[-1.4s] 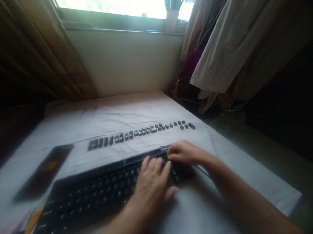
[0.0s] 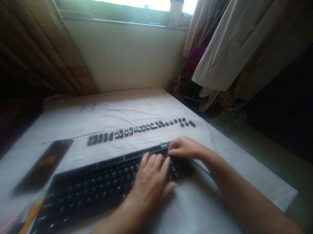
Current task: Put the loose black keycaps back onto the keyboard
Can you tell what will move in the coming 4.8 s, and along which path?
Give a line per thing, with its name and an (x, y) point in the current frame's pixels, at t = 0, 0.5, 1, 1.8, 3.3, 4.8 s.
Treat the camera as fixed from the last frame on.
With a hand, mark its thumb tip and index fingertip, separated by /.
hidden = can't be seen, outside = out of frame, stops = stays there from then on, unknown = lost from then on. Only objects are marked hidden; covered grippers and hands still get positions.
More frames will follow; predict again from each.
small black keycap: (182, 125) (182, 125) (182, 125) (182, 125) (173, 130) (170, 152)
right hand: (171, 154)/(169, 156) (172, 155)/(168, 157) (171, 148)/(170, 152) (186, 122)/(184, 122) (174, 132)/(171, 132) (174, 157)/(168, 156)

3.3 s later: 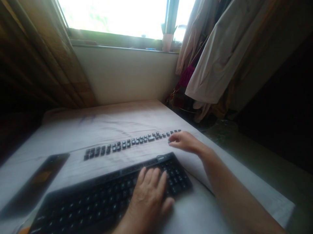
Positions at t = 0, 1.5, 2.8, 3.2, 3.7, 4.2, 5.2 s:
small black keycap: (170, 142) (168, 165) hidden hidden hidden hidden hidden
right hand: (171, 144)/(168, 144) (171, 170)/(166, 169) (170, 163)/(170, 165) (170, 164)/(171, 166) (170, 165)/(170, 167) (171, 163)/(171, 166) (183, 137)/(180, 135)

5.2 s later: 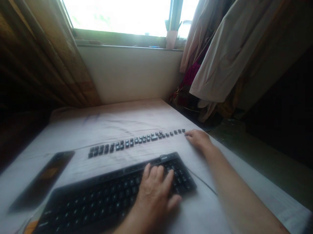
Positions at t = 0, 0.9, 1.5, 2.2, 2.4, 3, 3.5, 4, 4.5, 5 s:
small black keycap: hidden (181, 140) (181, 140) (178, 162) (177, 163) (178, 163) hidden hidden hidden hidden
left hand: (180, 196)/(173, 171) (176, 197)/(172, 174) (175, 196)/(172, 175) (176, 195)/(175, 179) (175, 194)/(175, 179) (188, 201)/(182, 175) (190, 202)/(183, 174) (188, 199)/(182, 174) (187, 197)/(183, 175) (186, 197)/(182, 174)
right hand: (187, 136)/(184, 135) (182, 142)/(181, 143) (182, 142)/(180, 141) (182, 167)/(176, 166) (182, 168)/(175, 166) (181, 168)/(175, 167) (179, 164)/(176, 165) (180, 165)/(176, 167) (192, 128)/(193, 132) (192, 135)/(192, 135)

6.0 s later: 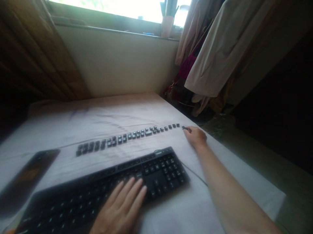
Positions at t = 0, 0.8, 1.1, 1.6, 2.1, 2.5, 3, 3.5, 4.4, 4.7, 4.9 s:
long black keycap: (186, 129) (174, 136) (167, 147) (150, 175) (146, 174) (165, 164) (182, 155) (179, 161) (179, 161) stops
left hand: (135, 206)/(146, 189) (127, 210)/(140, 198) (134, 200)/(141, 189) (145, 179)/(149, 173) (146, 179)/(146, 172) (150, 187)/(147, 173) (137, 178)/(139, 168) (124, 169)/(122, 156) (124, 171)/(121, 160) stops
right hand: (185, 130)/(185, 129) (175, 139)/(174, 137) (161, 165)/(157, 161) (155, 180)/(150, 175) (156, 186)/(149, 177) (154, 210)/(146, 187) (181, 161)/(178, 153) (182, 169)/(176, 159) (181, 169)/(176, 160) (181, 169)/(175, 158) (180, 164)/(177, 159)

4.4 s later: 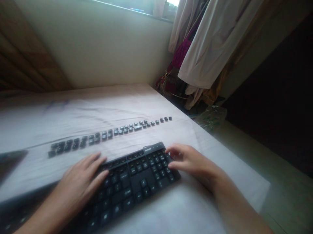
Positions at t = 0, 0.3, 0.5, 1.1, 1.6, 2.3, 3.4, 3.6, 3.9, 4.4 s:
left hand: (106, 172)/(105, 159) (107, 172)/(105, 159) (106, 172)/(105, 159) (106, 172)/(105, 159) (106, 170)/(105, 158) (63, 189)/(69, 174) (8, 215)/(14, 200) outside/(6, 206) outside outside
right hand: (171, 166)/(165, 156) (171, 166)/(164, 154) (169, 160)/(167, 155) (167, 156)/(170, 158) (168, 157)/(170, 158) (165, 153)/(170, 158) (170, 140)/(168, 141) (135, 161)/(135, 159) outside outside

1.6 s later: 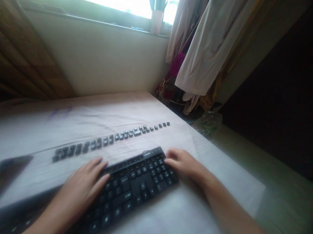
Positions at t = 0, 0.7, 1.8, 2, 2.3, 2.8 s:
left hand: (107, 175)/(106, 163) (66, 193)/(72, 179) (15, 218)/(21, 203) outside/(13, 209) outside outside/(6, 224)
right hand: (166, 161)/(168, 163) (163, 157)/(168, 162) (167, 145)/(167, 146) (135, 164)/(135, 163) outside outside

